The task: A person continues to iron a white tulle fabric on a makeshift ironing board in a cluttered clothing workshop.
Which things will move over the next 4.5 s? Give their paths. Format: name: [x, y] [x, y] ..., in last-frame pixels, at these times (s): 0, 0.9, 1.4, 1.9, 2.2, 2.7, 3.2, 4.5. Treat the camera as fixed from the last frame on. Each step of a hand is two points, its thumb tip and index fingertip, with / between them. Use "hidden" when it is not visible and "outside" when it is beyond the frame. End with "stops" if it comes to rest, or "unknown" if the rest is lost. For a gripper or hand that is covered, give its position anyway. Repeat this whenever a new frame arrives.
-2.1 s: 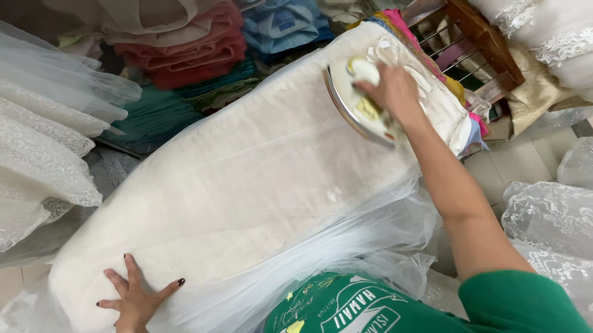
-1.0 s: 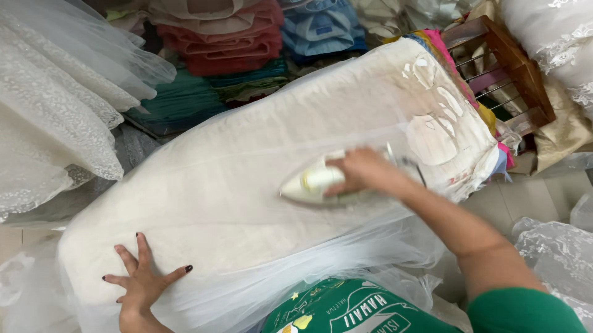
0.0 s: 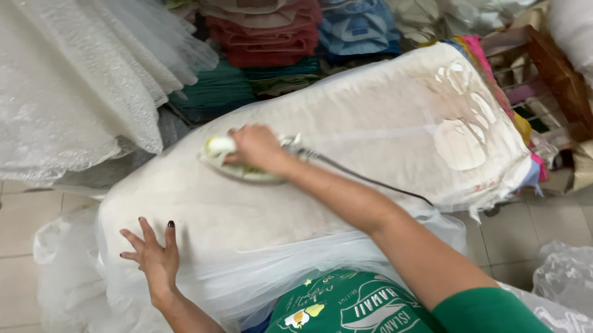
white electric iron: [248, 159] [412, 131] [329, 198] [461, 142] [408, 179] [400, 102] [301, 197] [264, 156]
sheer white tulle fabric: [283, 199] [283, 199] [283, 199] [283, 199] [283, 199] [283, 199] [283, 199] [276, 209]
left hand: [170, 231]/[142, 225] [198, 231]/[157, 222] [195, 231]/[169, 219] [218, 237]/[188, 216] [217, 240]/[185, 217] [215, 239]/[191, 222] [196, 274]/[174, 258] [131, 302]/[133, 292]
right hand: [224, 168]/[236, 150] [395, 123]/[415, 117] [302, 209]/[320, 192] [451, 127]/[482, 134] [394, 176]/[418, 169] [377, 89]/[407, 84] [293, 221]/[299, 200] [246, 155]/[262, 136]

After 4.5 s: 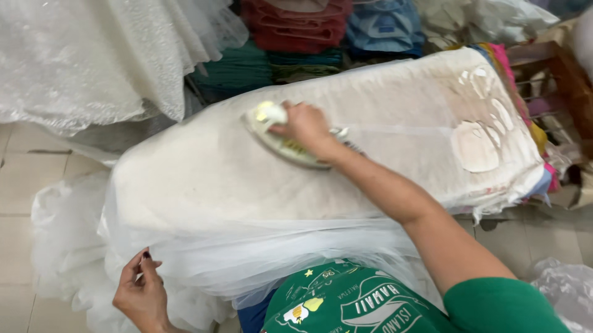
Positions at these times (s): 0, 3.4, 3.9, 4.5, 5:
white electric iron: [287, 136] [567, 112] stops
sheer white tulle fabric: [287, 194] [287, 184] [299, 170] [304, 176] [306, 178]
left hand: [143, 263]/[145, 255] [86, 232]/[82, 236] [162, 180]/[135, 169] [190, 174]/[171, 164] [188, 178]/[173, 165]
right hand: [269, 134]/[285, 117] [403, 72]/[403, 71] [402, 46]/[419, 51] [416, 173]/[438, 173] [469, 146]/[461, 149]

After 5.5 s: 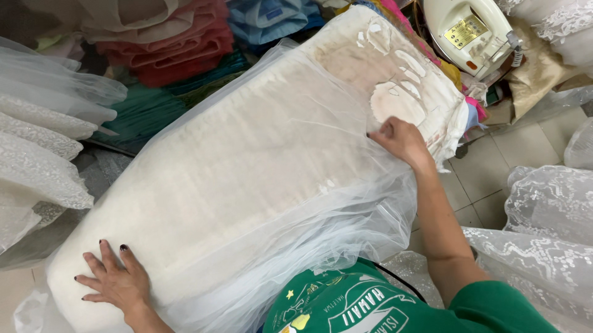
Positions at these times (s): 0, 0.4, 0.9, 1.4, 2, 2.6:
sheer white tulle fabric: [255, 191] [255, 194] [257, 196] [251, 198] [254, 198] [258, 203]
left hand: [124, 255]/[105, 247] [125, 255]/[105, 247] [122, 255]/[103, 248] [124, 254]/[104, 248] [135, 263]/[114, 255] [135, 264]/[114, 256]
right hand: [370, 140]/[384, 141] [367, 78]/[371, 82] [383, 161]/[376, 151] [422, 197]/[405, 187] [455, 133]/[448, 131] [455, 107]/[460, 97]

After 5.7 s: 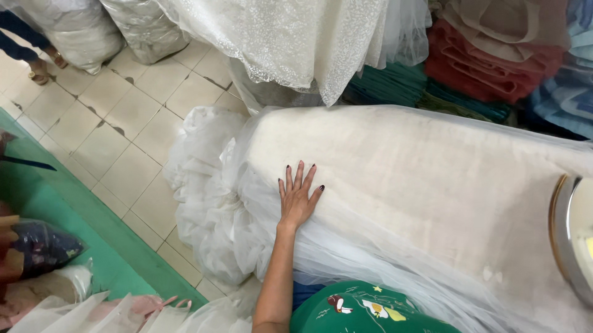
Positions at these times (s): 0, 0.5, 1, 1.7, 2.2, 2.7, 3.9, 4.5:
white electric iron: hidden outside outside [568, 257] [514, 210] [447, 207] [333, 195] [307, 182]
left hand: [323, 192]/[316, 172] [321, 195]/[313, 172] [311, 199]/[305, 176] [315, 199]/[307, 177] [315, 200]/[308, 177] [303, 204]/[297, 182] [246, 218]/[249, 210] [228, 221]/[232, 212]

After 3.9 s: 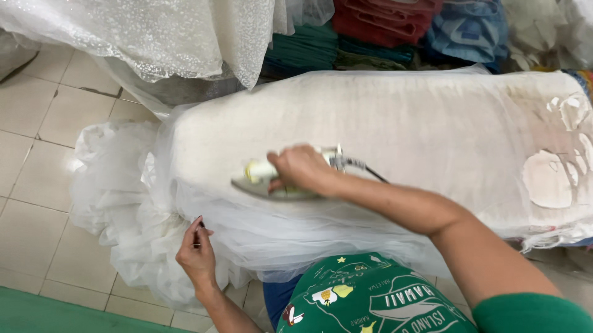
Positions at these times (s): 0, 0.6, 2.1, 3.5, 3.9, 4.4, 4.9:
white electric iron: [287, 176] [253, 171] [476, 87] [520, 174] [508, 95] [476, 119] [406, 125]
sheer white tulle fabric: [324, 185] [325, 180] [326, 172] stops
left hand: [200, 233]/[200, 223] [180, 244]/[180, 233] [298, 176]/[292, 155] [297, 178]/[290, 157] [296, 177]/[291, 156] [297, 177]/[292, 156] [267, 187]/[265, 171]
right hand: [271, 197]/[282, 169] [232, 196]/[237, 167] [445, 74]/[485, 66] [510, 157]/[545, 177] [493, 75]/[528, 81] [458, 111]/[491, 113] [389, 139]/[402, 121]

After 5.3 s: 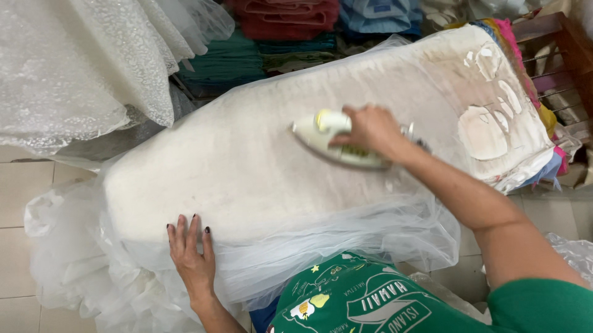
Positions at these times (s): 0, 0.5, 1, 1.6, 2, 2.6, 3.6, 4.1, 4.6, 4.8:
white electric iron: [347, 141] [265, 106] [262, 207] [468, 95] [580, 86] [563, 73] [579, 78] stops
sheer white tulle fabric: [283, 185] [283, 185] [283, 185] [283, 185] [283, 185] [283, 185] [280, 176] [282, 175] [284, 167] [288, 159]
left hand: [206, 235]/[197, 222] [155, 280]/[154, 270] [133, 293]/[121, 285] [248, 209]/[239, 188] [254, 204]/[237, 182] [250, 204]/[232, 183] [101, 242]/[129, 247] [103, 241]/[112, 249] [35, 201]/[43, 202] [61, 170]/[68, 170]
right hand: [333, 149]/[343, 129] [246, 115]/[259, 89] [243, 235]/[246, 207] [443, 89]/[477, 78] [556, 66]/outside [540, 51]/[590, 63] [439, 121]/[455, 123] [409, 95]/[408, 104] [415, 20]/[396, 32] [426, 1]/[417, 11]

